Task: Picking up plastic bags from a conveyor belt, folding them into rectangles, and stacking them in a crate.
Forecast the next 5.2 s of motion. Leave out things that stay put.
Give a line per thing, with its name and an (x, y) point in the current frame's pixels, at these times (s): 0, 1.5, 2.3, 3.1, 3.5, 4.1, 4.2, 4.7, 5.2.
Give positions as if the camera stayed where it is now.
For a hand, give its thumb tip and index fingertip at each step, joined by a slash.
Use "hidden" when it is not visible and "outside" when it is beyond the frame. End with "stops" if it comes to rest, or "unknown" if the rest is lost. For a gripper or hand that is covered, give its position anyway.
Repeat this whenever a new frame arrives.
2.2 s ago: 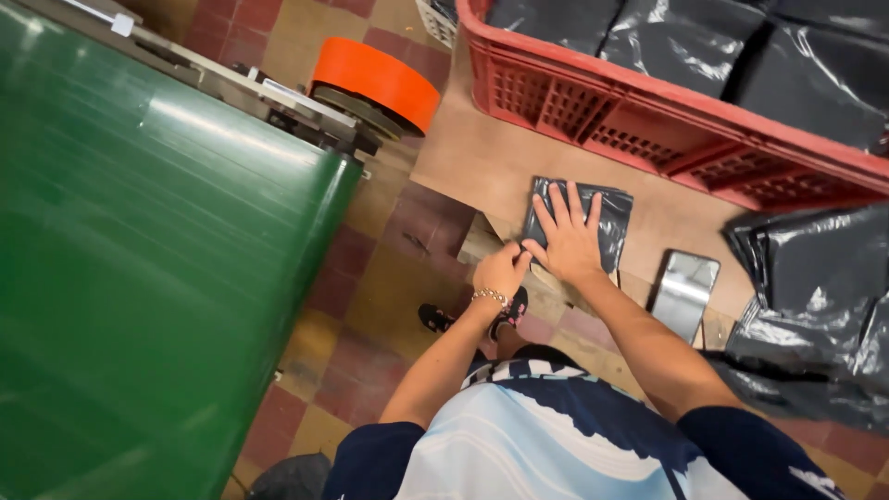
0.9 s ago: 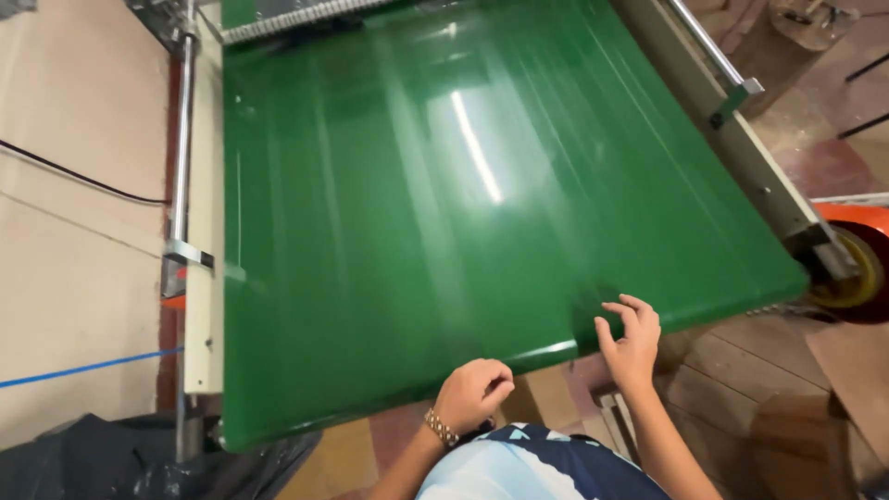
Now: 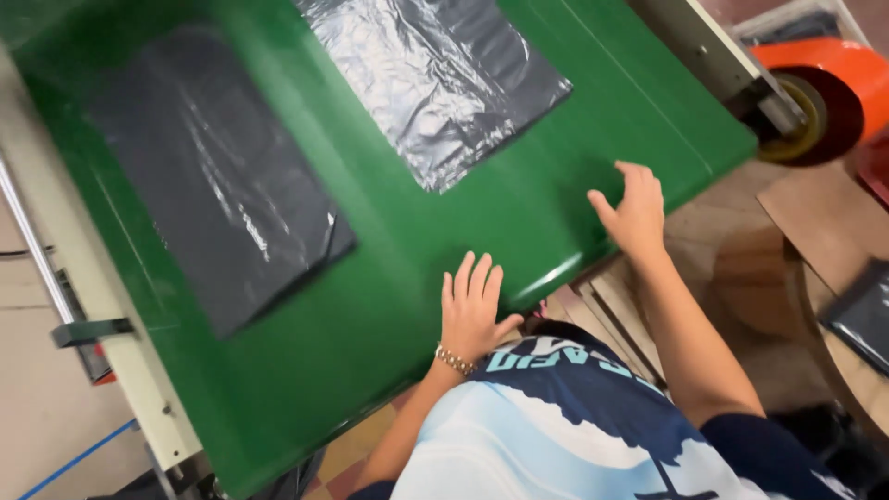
black plastic bag: (433, 72) (466, 124) (449, 117) (475, 153) (481, 140) (483, 148) (488, 153) (518, 152) (516, 162)
left hand: (523, 313)/(499, 270) (368, 116)/(350, 116) (491, 136)/(471, 115) (392, 186)/(382, 183) (489, 157)/(467, 127) (449, 211)/(443, 218) (459, 214)/(450, 220) (470, 147)/(470, 163) (463, 204)/(435, 201)
right hand: (592, 195)/(617, 166) (498, 12)/(491, 48) (452, 64)/(453, 46) (545, 154)/(536, 143) (446, 145)/(436, 112) (482, 192)/(464, 151) (482, 226)/(458, 187) (543, 166)/(537, 168) (566, 198)/(566, 179)

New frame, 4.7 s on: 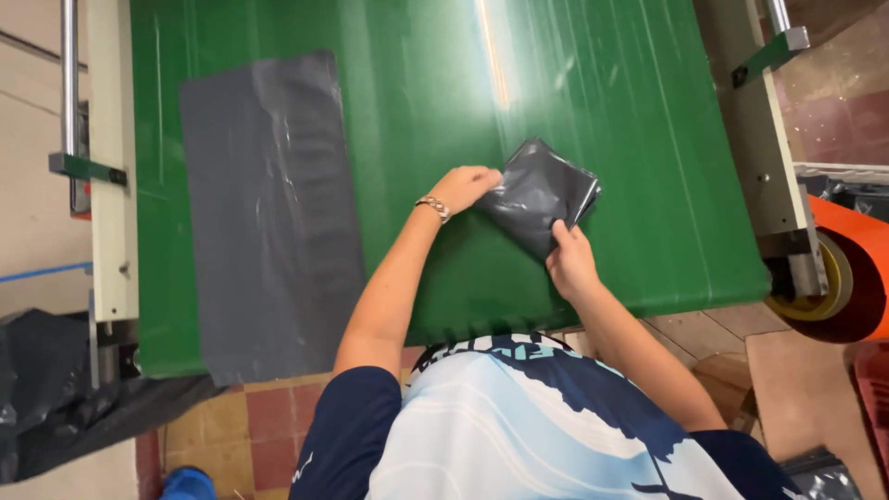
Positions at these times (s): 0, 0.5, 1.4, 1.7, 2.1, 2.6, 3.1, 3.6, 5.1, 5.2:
black plastic bag: (269, 215) (269, 215) (268, 209) (259, 185) (303, 158) (302, 162) (273, 174) (279, 187) (331, 204) (330, 203)
left hand: (495, 171)/(492, 185) (462, 222)/(439, 206) (241, 368)/(232, 339) (160, 257)/(156, 248) (192, 100)/(187, 101) (206, 113)/(199, 118) (131, 149)/(176, 153) (246, 173)/(224, 143) (288, 187)/(267, 189) (293, 185)/(269, 184)
right hand: (556, 221)/(550, 220) (559, 262)/(567, 245) (331, 326)/(327, 323) (323, 221)/(326, 217) (309, 85)/(316, 85) (312, 96)/(326, 74) (303, 177)/(289, 176) (246, 180)/(239, 150) (344, 217)/(340, 218) (338, 216)/(335, 214)

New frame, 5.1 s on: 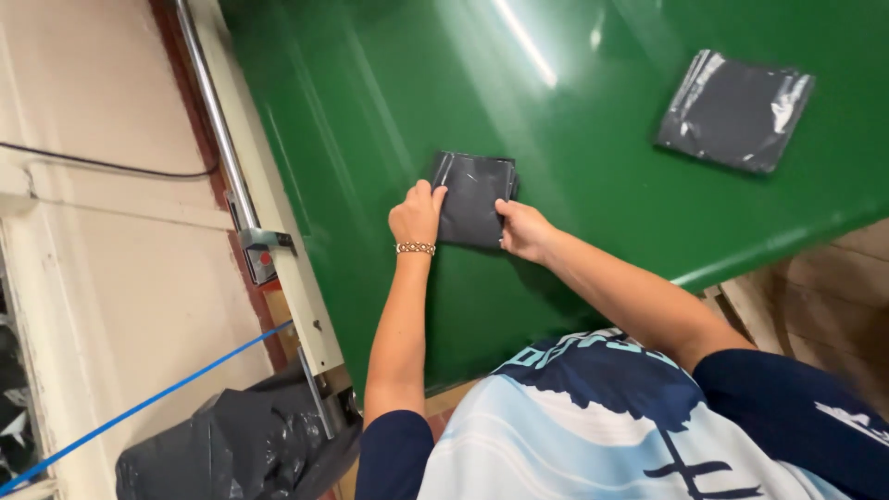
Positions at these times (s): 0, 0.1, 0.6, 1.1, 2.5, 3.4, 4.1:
black plastic bag: (472, 200) (476, 200) (570, 187) (794, 97) outside outside outside
left hand: (448, 187)/(426, 197) (450, 184)/(427, 191) (509, 180)/(493, 178) (688, 81)/(666, 89) outside outside outside
right hand: (496, 204)/(491, 207) (495, 203)/(488, 204) (566, 216)/(578, 185) (765, 126)/(818, 76) outside outside outside

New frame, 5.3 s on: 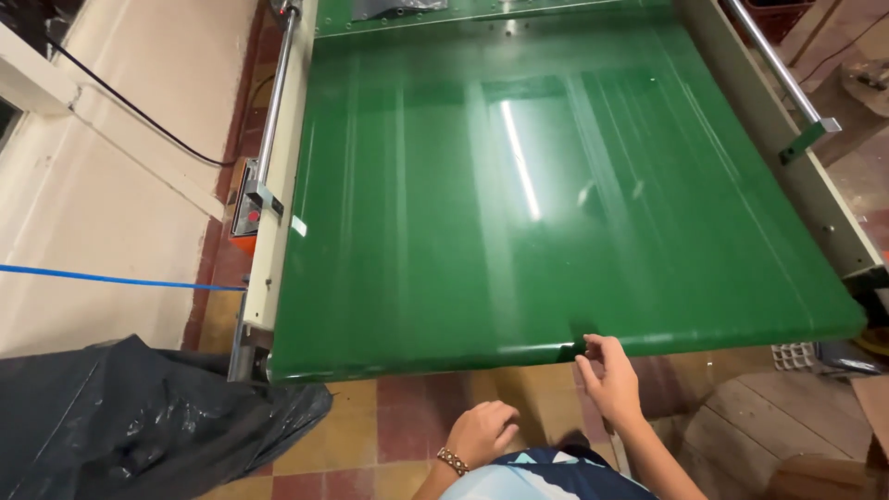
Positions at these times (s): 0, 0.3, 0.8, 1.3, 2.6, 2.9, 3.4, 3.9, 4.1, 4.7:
black plastic bag: hidden outside outside outside (627, 221) (622, 227) (637, 235) (618, 198) (612, 215) (593, 202)
left hand: (514, 426)/(514, 418) (520, 414)/(520, 408) (546, 367)/(548, 365) (588, 346)/(591, 343) (602, 342)/(607, 330) (593, 335)/(600, 335) (628, 355)/(613, 345) (584, 217)/(579, 213) (545, 176)/(538, 172) (576, 187)/(568, 184)
right hand: (581, 359)/(586, 340) (582, 349)/(584, 334) (636, 292)/(639, 279) (699, 292)/(706, 280) (700, 316)/(749, 306) (700, 312)/(729, 312) (739, 330)/(744, 303) (784, 212)/(721, 227) (688, 159)/(668, 179) (613, 170)/(617, 160)

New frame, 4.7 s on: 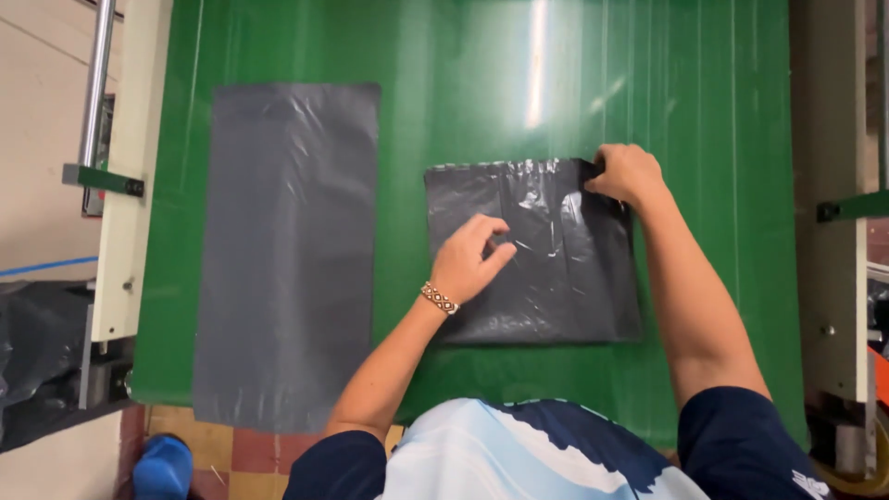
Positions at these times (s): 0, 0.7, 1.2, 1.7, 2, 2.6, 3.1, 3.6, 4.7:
black plastic bag: (533, 253) (526, 300) (530, 304) (533, 303) (532, 297) (567, 306) (575, 300) (576, 313) (576, 313)
black plastic bag: (289, 253) (289, 253) (289, 253) (289, 253) (289, 253) (289, 253) (289, 253) (283, 265) (340, 183)
left hand: (508, 240)/(501, 227) (422, 273)/(423, 260) (529, 315)/(523, 272) (470, 356)/(463, 333) (472, 343)/(471, 335) (531, 284)/(516, 282) (530, 304)/(507, 284) (307, 422)/(266, 370) (237, 114)/(237, 111)
right hand: (588, 185)/(600, 167) (607, 334)/(597, 332) (499, 313)/(514, 267) (523, 327)/(538, 280) (479, 364)/(482, 328) (579, 340)/(576, 327) (571, 377)/(580, 360) (358, 433)/(314, 412) (362, 110)/(372, 99)

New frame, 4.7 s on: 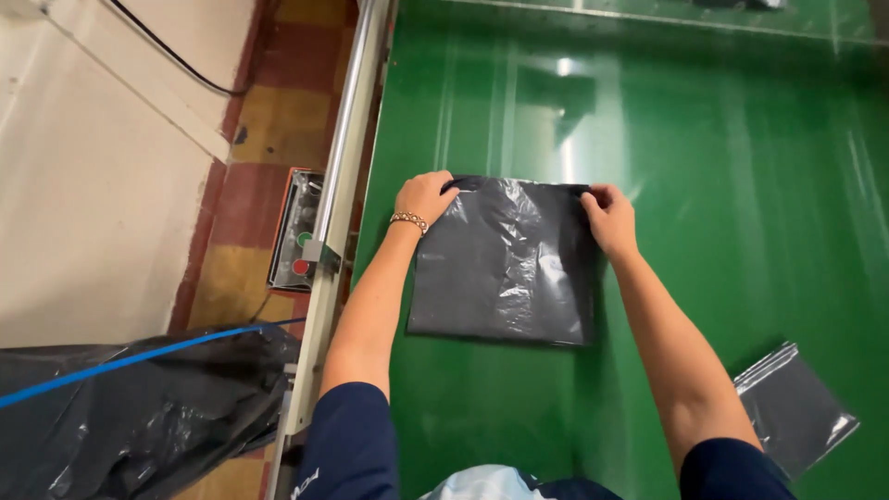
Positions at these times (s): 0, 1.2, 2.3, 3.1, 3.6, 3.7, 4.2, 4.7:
black plastic bag: (506, 260) (502, 298) (524, 330) (523, 340) (717, 412) (762, 422) (807, 398) (783, 409)
left hand: (456, 192)/(451, 189) (432, 269)/(412, 250) (494, 399)/(486, 394) (509, 326)/(495, 317) (715, 405)/(699, 386) (758, 406)/(738, 386) (820, 374)/(789, 359) (788, 384)/(758, 366)
right hand: (582, 200)/(588, 191) (566, 341)/(565, 334) (480, 404)/(476, 385) (569, 397)/(570, 374) (718, 442)/(757, 424) (769, 454)/(821, 441) (835, 428)/(887, 419) (800, 433)/(844, 418)

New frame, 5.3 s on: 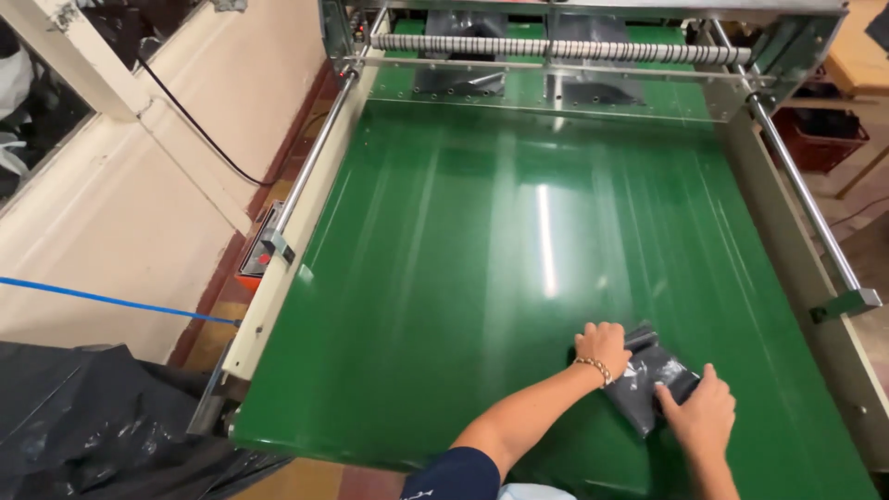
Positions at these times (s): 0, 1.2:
black plastic bag: (647, 381) (455, 380)
left hand: (631, 351)/(617, 337) (425, 357)/(432, 355)
right hand: (656, 387)/(709, 366) (484, 377)/(489, 365)

